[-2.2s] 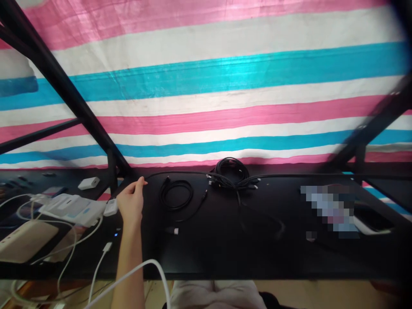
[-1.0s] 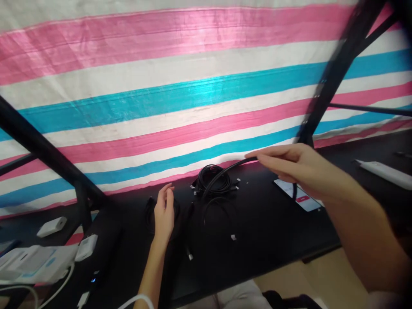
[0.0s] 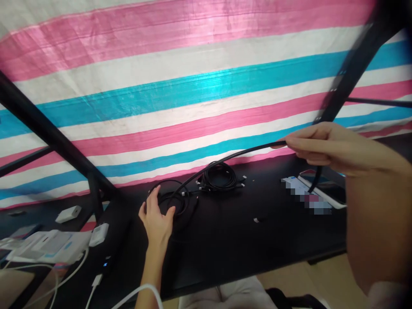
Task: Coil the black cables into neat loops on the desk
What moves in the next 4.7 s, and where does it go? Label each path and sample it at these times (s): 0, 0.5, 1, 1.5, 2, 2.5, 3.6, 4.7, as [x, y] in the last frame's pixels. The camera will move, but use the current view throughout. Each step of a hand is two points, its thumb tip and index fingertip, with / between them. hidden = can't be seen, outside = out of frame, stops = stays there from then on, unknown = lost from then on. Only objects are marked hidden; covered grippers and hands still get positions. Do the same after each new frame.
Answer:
thick black HDMI cable: [225, 159] [216, 142] [196, 169] [205, 198] [196, 176] [199, 192] [262, 145] [215, 176]
left hand: [172, 201]/[162, 187] [197, 215]/[200, 205] [180, 203]/[183, 199] [207, 198]/[206, 199] [182, 196]/[188, 206] [188, 198]/[185, 218] unknown

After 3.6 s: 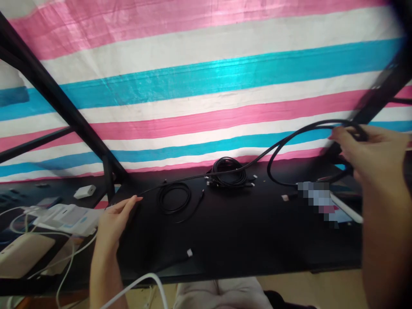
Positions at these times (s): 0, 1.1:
thick black HDMI cable: [283, 143] [230, 171]
right hand: [328, 132]/[328, 138] [242, 169]/[246, 180]

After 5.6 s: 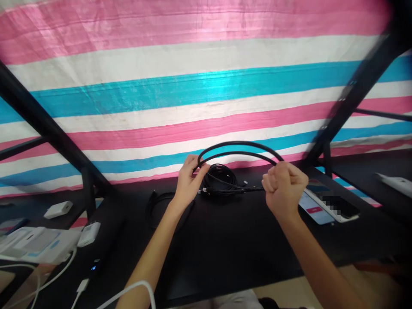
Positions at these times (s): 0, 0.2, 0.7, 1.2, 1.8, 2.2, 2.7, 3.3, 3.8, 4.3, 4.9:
thick black HDMI cable: [237, 146] [233, 147] [217, 159] [212, 150] [214, 153] [211, 162] [213, 171] [209, 197] [219, 202] [217, 187] [210, 166]
left hand: [207, 166]/[208, 169] [197, 165]/[203, 169] [197, 161]/[200, 159] [198, 184]/[194, 174] [195, 226]/[170, 214] [201, 204]/[199, 202] [201, 201]/[199, 191] [205, 200]/[209, 198] [215, 239]/[215, 211] [201, 202]/[203, 193] [208, 167]/[200, 166]
right hand: [277, 162]/[279, 184] [277, 159]/[272, 187] [237, 160]/[222, 167] [227, 153]/[244, 170] [233, 153]/[248, 171] [232, 162]/[248, 180] [225, 171]/[235, 184] [209, 205]/[207, 180] [219, 206]/[230, 204] [221, 189]/[233, 198] [216, 173]/[219, 181]

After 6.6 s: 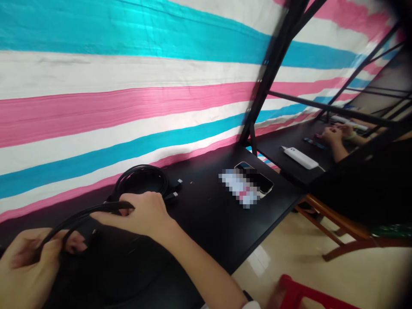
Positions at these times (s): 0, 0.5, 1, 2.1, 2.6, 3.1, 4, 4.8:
thick black HDMI cable: [87, 211] [94, 209] [100, 196] outside outside [2, 231] [16, 224] [52, 253]
right hand: [91, 222]/[127, 218] [86, 228]/[126, 223] [118, 194]/[131, 205] unknown

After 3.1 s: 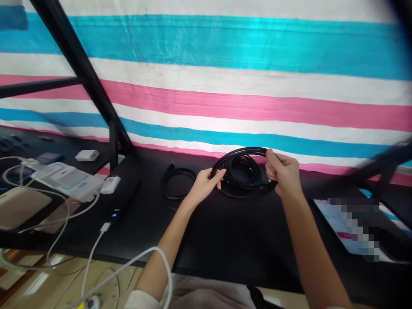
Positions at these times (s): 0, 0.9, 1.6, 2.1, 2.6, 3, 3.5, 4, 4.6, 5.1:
thick black HDMI cable: [243, 152] [242, 151] [244, 173] [243, 173] [249, 158] [250, 152] [249, 153] [248, 165] [258, 158] [249, 171]
left hand: [225, 171]/[221, 186] [210, 158]/[216, 171] [225, 175]/[221, 180] [227, 178]/[220, 178] [225, 166]/[218, 174] [218, 164]/[222, 163] [223, 166]/[221, 166] [223, 175]/[219, 175] [236, 165]/[230, 161] [208, 190]/[194, 182]
right hand: [267, 152]/[271, 169] [275, 166]/[266, 185] [255, 166]/[246, 184] [251, 169]/[252, 184] [255, 167]/[259, 182] [257, 166]/[263, 182] [263, 166]/[254, 163] [255, 174]/[257, 183] [266, 176]/[265, 173] [266, 173]/[271, 168]

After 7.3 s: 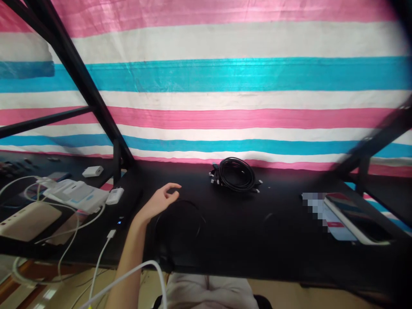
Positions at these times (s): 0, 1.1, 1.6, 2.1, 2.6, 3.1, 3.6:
thin black cable: hidden [202, 204] [239, 206] [234, 180] [204, 178] [214, 169] [215, 165]
left hand: [181, 195]/[181, 191] [155, 182]/[157, 186] [180, 189]/[181, 190] [171, 205]/[172, 206] [175, 194]/[177, 195] [221, 194]/[220, 179] [198, 182]/[203, 185]

